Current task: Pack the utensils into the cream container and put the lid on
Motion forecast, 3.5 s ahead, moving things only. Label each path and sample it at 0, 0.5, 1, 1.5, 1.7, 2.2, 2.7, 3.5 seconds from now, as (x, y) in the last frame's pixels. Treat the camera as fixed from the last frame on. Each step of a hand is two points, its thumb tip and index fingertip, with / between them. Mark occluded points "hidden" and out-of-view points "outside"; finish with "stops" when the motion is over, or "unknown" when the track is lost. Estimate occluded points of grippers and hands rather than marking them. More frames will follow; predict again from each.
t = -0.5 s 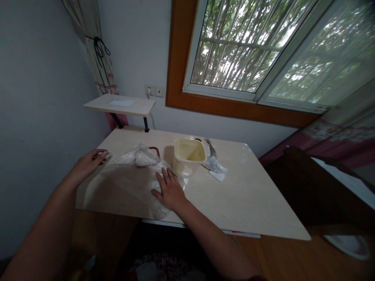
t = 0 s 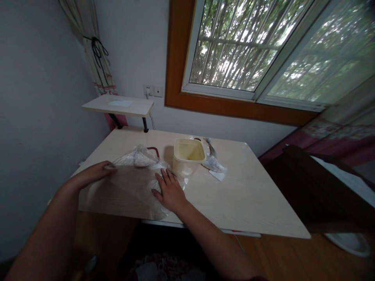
large clear plastic bag: (135, 183) (133, 182) (133, 182) (126, 177) (116, 172) (120, 173) stops
left hand: (117, 170)/(114, 169) (116, 164)/(110, 161) (109, 155)/(105, 155) (110, 156)/(106, 146) (101, 144)/(98, 135) (121, 140)/(120, 133) (138, 153)/(136, 145) (143, 151)/(146, 147)
right hand: (153, 192)/(157, 174) (154, 192)/(157, 175) (155, 191)/(157, 175) (159, 185)/(156, 176) (158, 187)/(154, 179) (154, 191)/(152, 178) (153, 169)/(150, 161) (151, 167)/(152, 165)

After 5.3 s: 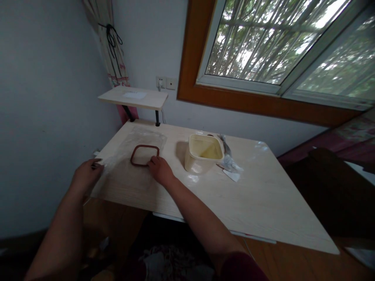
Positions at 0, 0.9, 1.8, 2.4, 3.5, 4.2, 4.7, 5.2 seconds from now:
cream plastic container: (203, 153) (203, 153) (203, 153) (203, 153) (206, 139) stops
knotted plastic bag with white contents: (229, 159) (229, 159) (229, 159) (229, 159) (227, 153) (208, 176) (211, 178) (220, 176)
right hand: (149, 167)/(148, 166) (148, 170)/(149, 164) (154, 171)/(149, 164) (208, 184)/(201, 182) (229, 168)/(229, 163) (223, 183)/(222, 183) (228, 176)/(224, 172) (187, 164)/(185, 161)

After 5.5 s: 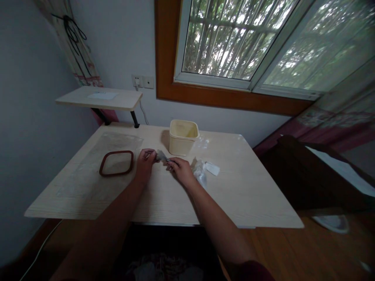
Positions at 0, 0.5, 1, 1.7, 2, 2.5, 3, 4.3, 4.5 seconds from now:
left hand: (156, 153)/(154, 153) (168, 161)/(167, 159) (169, 162)/(168, 159) (167, 164)/(166, 161) (167, 163)/(165, 161) (168, 164)/(166, 162) (169, 164)/(167, 161) (169, 166)/(168, 163) (169, 166)/(168, 163)

